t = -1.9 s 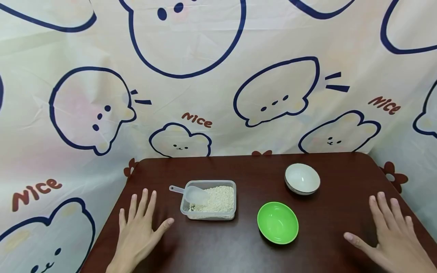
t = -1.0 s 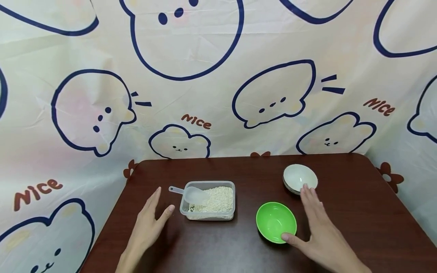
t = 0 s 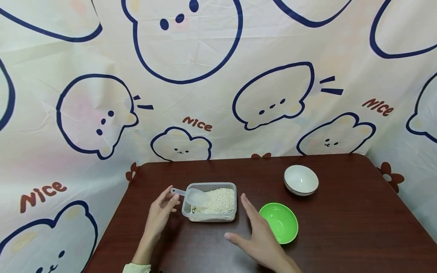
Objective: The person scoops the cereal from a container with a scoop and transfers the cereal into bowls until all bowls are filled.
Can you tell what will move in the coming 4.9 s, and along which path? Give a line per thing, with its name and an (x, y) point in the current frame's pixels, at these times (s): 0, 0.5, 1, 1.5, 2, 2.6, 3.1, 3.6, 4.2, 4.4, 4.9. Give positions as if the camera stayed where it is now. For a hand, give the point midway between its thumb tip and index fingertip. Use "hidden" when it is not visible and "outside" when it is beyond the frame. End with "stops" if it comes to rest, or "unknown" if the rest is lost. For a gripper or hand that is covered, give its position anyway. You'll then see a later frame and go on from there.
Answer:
translucent plastic scoop: (193, 196) (193, 196) (193, 196) (193, 195) (192, 195) (202, 196) (208, 198) (206, 197) (201, 196) (199, 195) (197, 192)
left hand: (171, 190) (177, 190) (180, 190) (179, 189) (177, 190) (190, 194) (199, 197) (196, 196) (187, 194) (185, 192) (182, 189)
right hand: (230, 213) (222, 210) (226, 206) (226, 204) (226, 204) (226, 204) (225, 204) (225, 204) (225, 204) (226, 203) (228, 200)

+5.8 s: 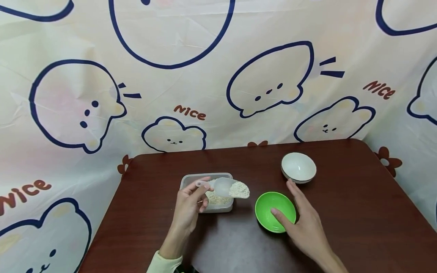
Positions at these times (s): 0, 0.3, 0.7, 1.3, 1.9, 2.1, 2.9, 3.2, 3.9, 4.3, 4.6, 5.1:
translucent plastic scoop: (222, 187) (235, 190) (245, 195) (256, 201) (262, 206) (262, 206) (255, 204) (239, 195) (190, 183) stops
left hand: (206, 182) (218, 184) (229, 188) (240, 194) (249, 197) (251, 198) (239, 194) (220, 188) (171, 181) (169, 180) (170, 179) (176, 178)
right hand: (274, 195) (286, 201) (284, 209) (282, 217) (282, 216) (282, 217) (284, 213) (277, 206) (221, 199) (221, 195) stops

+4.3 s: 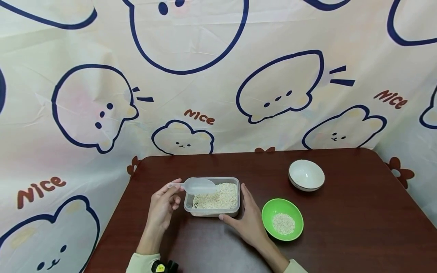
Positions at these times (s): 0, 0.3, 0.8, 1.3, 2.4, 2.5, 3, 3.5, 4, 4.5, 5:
translucent plastic scoop: (194, 186) (193, 185) (196, 185) (206, 188) (205, 187) (204, 187) (197, 185) (200, 184) (219, 187) (243, 194) (258, 199)
left hand: (177, 182) (177, 181) (184, 180) (194, 183) (192, 182) (190, 182) (183, 181) (186, 180) (204, 182) (227, 188) (242, 192)
right hand: (228, 199) (227, 200) (227, 199) (227, 198) (228, 199) (227, 198) (227, 199) (228, 198) (244, 198) (269, 204) (288, 215)

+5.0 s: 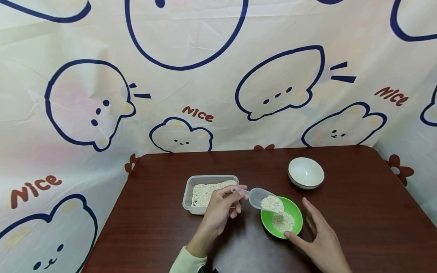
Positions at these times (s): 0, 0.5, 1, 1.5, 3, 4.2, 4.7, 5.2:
translucent plastic scoop: (257, 198) (268, 207) (268, 206) (263, 203) (191, 184) (212, 187) stops
left hand: (241, 190) (256, 199) (259, 200) (252, 196) (174, 178) (199, 181) (205, 184) (199, 183)
right hand: (288, 213) (285, 222) (285, 223) (285, 222) (230, 204) (226, 198) stops

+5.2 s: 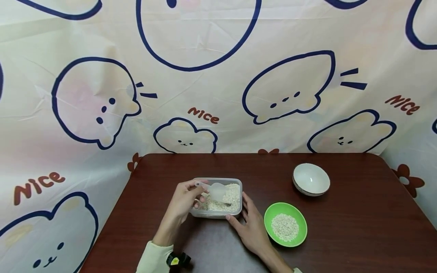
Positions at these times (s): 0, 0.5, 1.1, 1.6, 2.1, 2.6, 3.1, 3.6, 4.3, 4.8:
translucent plastic scoop: (216, 191) (203, 188) (201, 186) (220, 188) (240, 194) (258, 203) (269, 210) (271, 209) (266, 207) (254, 198)
left hand: (203, 185) (187, 183) (185, 180) (204, 182) (224, 188) (242, 193) (257, 200) (261, 200) (255, 197) (237, 188)
right hand: (230, 202) (231, 202) (233, 202) (257, 204) (281, 213) (295, 226) (289, 229) (289, 230) (290, 230) (294, 221)

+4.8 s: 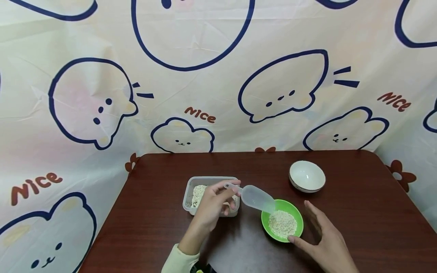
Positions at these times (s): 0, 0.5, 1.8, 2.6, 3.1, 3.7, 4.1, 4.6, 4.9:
translucent plastic scoop: (251, 195) (214, 186) (189, 187) (205, 195) (210, 197) (205, 195) (201, 190) (196, 187) (198, 186)
left hand: (234, 186) (200, 179) (176, 179) (195, 191) (202, 193) (196, 190) (186, 186) (182, 183) (184, 181)
right hand: (291, 217) (263, 209) (228, 205) (228, 201) (228, 201) (228, 201) (229, 201) (230, 200) (234, 196)

